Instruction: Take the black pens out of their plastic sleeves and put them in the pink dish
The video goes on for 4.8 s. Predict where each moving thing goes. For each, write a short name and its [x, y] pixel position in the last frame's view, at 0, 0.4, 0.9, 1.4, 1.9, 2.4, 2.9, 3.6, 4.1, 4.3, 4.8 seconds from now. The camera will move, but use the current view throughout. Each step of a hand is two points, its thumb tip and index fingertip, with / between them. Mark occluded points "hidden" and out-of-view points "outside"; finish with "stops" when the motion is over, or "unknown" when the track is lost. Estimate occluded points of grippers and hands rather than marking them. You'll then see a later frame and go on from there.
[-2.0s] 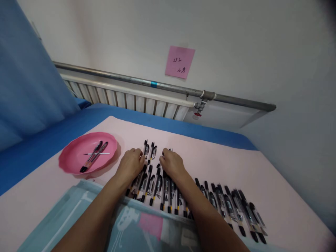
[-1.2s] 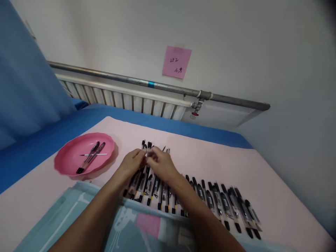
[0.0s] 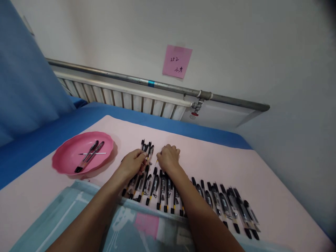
clear pen barrel with black grip: [145, 156] [146, 156] [148, 157] [150, 153] stops
thin black ink refill: [156, 162] [156, 156] [157, 149] [177, 134] [173, 136] [169, 136] [155, 144] [157, 146] hidden hidden hidden
small silver pen tip: hidden hidden hidden [165, 162] [165, 162] [165, 162] [163, 153] [162, 142] [156, 144] stops
left hand: [148, 153]/[147, 158] [148, 153]/[147, 159] [149, 153]/[147, 160] [154, 155]/[155, 156] [154, 155]/[156, 155] [155, 155]/[156, 154] [152, 152]/[153, 155] [154, 152]/[156, 157] [153, 151]/[151, 159] [154, 150]/[153, 158] [153, 150]/[154, 156]
right hand: [160, 151]/[162, 154] [158, 151]/[158, 151] [160, 153]/[158, 147] [178, 133]/[179, 135] [173, 134]/[174, 136] [166, 138]/[166, 139] [167, 159]/[164, 160] [163, 141]/[163, 141] [158, 144]/[158, 144] stops

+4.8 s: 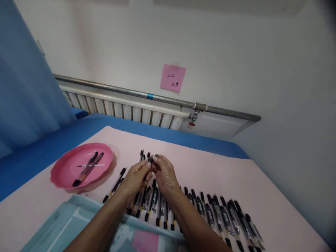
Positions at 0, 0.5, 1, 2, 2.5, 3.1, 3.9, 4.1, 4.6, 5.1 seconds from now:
clear pen cap with black clip: hidden hidden hidden hidden hidden hidden [164, 164] [164, 161] [160, 157] [153, 161]
left hand: [151, 161]/[153, 168] [153, 163]/[152, 170] [153, 163]/[154, 169] [152, 163]/[152, 170] [152, 163]/[153, 169] [152, 163]/[153, 169] [148, 165]/[148, 170] [148, 166]/[149, 172] stops
right hand: [154, 157]/[154, 157] [155, 156]/[153, 155] [154, 156]/[153, 159] [153, 159]/[151, 158] [155, 157]/[151, 156] [154, 157]/[151, 156] [166, 159]/[165, 160] [166, 164]/[165, 166] [163, 159]/[159, 156] [160, 162]/[152, 159]

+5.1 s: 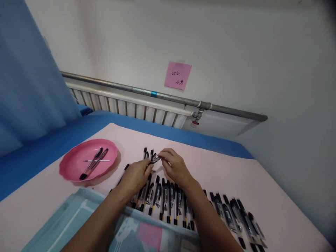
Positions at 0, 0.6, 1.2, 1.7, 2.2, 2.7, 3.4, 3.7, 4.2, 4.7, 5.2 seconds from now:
clear pen barrel with black grip: [150, 163] [150, 164] [153, 164] [117, 147] [108, 156] [99, 164] stops
clear pen cap with black clip: [158, 158] [156, 159] [158, 160] [125, 140] [117, 148] [108, 156] stops
clear pen barrel with black grip: [152, 153] [152, 153] [152, 153] [152, 153] [152, 153] [152, 153] [155, 158] [159, 153] [137, 155] [146, 157] [152, 162]
thin black ink refill: hidden hidden hidden hidden hidden hidden hidden [155, 156] [153, 156] [162, 150] [175, 144]
left hand: [151, 164]/[152, 167] [152, 165]/[156, 159] [154, 164]/[158, 163] [120, 147]/[121, 144] [115, 151]/[113, 150] [141, 160]/[142, 159] [143, 162]/[144, 162] [144, 158]/[146, 159] [140, 151]/[141, 154] [150, 159]/[151, 160] [153, 164]/[155, 167]
right hand: [164, 159]/[157, 156] [161, 153]/[160, 153] [160, 153]/[160, 155] [160, 153]/[160, 151] [162, 160]/[159, 160] [151, 162]/[149, 160] [156, 162]/[158, 162] [160, 158]/[161, 162] [158, 160]/[156, 160] [162, 154]/[159, 151] [171, 144]/[172, 146]

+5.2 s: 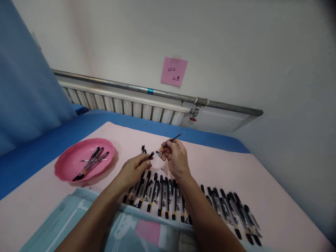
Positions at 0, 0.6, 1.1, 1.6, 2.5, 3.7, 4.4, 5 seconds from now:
thin black ink refill: [171, 141] [169, 142] [150, 148] [154, 152] hidden hidden hidden hidden
small silver pen tip: [162, 169] [162, 169] hidden hidden [154, 153] hidden [154, 153] [154, 153]
left hand: [150, 162]/[152, 165] [150, 163]/[152, 167] [148, 159]/[149, 159] [150, 157]/[153, 157] [151, 156]/[154, 159] [151, 156]/[151, 162] [151, 157]/[152, 162] [151, 157]/[151, 164]
right hand: [168, 141]/[168, 143] [167, 143]/[167, 144] [163, 159]/[160, 161] [162, 156]/[157, 155] [156, 151]/[154, 149] [153, 153]/[155, 155] [154, 153]/[151, 152] [153, 154]/[151, 151]

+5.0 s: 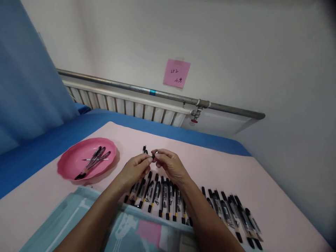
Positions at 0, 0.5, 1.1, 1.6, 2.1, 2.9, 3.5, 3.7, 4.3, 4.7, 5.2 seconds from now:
clear pen barrel with black grip: [98, 162] [98, 162] [98, 162] [98, 162] [98, 162] [98, 162] [98, 162] [98, 162] [98, 162] [103, 157] [102, 158]
clear pen barrel with black grip: [150, 158] [150, 159] [150, 158] [148, 158] [147, 159] [149, 160] [147, 162] [147, 162] [130, 150] [115, 151] [99, 152]
clear pen cap with black clip: hidden hidden hidden hidden [162, 156] [164, 147] [154, 156] [154, 157] [138, 144] [122, 146] [104, 148]
capped black pen: [90, 162] [90, 162] [90, 162] [90, 162] [90, 162] [90, 162] [90, 162] [90, 162] [90, 162] [90, 162] [98, 148]
capped black pen: [94, 162] [94, 162] [94, 162] [94, 162] [94, 162] [94, 162] [94, 162] [94, 162] [94, 162] [94, 162] [100, 150]
left hand: [153, 158]/[153, 165] [153, 158]/[153, 164] [152, 158]/[153, 165] [149, 159]/[151, 161] [149, 160]/[151, 161] [151, 160]/[152, 165] [150, 163]/[152, 158] [151, 163]/[153, 157] [133, 153]/[136, 148] [95, 155]/[92, 156] [97, 156]/[94, 155]
right hand: [156, 154]/[153, 152] [156, 154]/[154, 153] [156, 154]/[156, 155] [159, 151]/[157, 153] [164, 159]/[161, 160] [164, 148]/[167, 140] [154, 155]/[154, 153] [154, 156]/[154, 154] [152, 154]/[151, 150] [152, 158]/[151, 155] [152, 159]/[150, 156]

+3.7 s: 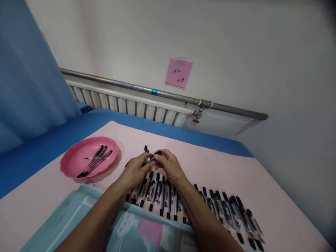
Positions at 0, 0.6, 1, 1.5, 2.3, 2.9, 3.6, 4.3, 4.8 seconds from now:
clear pen barrel with black grip: [100, 161] [100, 161] [104, 155] [104, 157] [103, 160] stops
clear pen barrel with black grip: [149, 162] [131, 150] [116, 150] [101, 151] [100, 160] stops
clear pen cap with black clip: [155, 156] [140, 143] [123, 145] [106, 147] stops
clear pen barrel with black grip: [145, 149] [145, 149] [145, 149] [145, 149] [145, 149] [157, 152] [153, 150] [154, 154] [163, 157]
thin black ink refill: hidden hidden hidden hidden hidden hidden [157, 162] [170, 151] [178, 141]
capped black pen: [92, 161] [92, 161] [92, 161] [100, 147] [93, 160] stops
capped black pen: [96, 161] [96, 161] [96, 161] [102, 149] [97, 160] stops
left hand: [152, 163]/[154, 156] [135, 152]/[137, 148] [97, 154]/[94, 155] [98, 155]/[96, 154] [145, 157]/[145, 154] [153, 159]/[155, 159] [151, 153]/[151, 146] [153, 158]/[154, 154] [159, 157]/[163, 155]
right hand: [155, 155]/[155, 153] [153, 154]/[152, 150] [153, 157]/[153, 154] [153, 158]/[152, 156] [158, 155]/[155, 155] [157, 158]/[155, 157] [160, 156]/[162, 155] [171, 148]/[169, 151] [181, 138]/[183, 135]

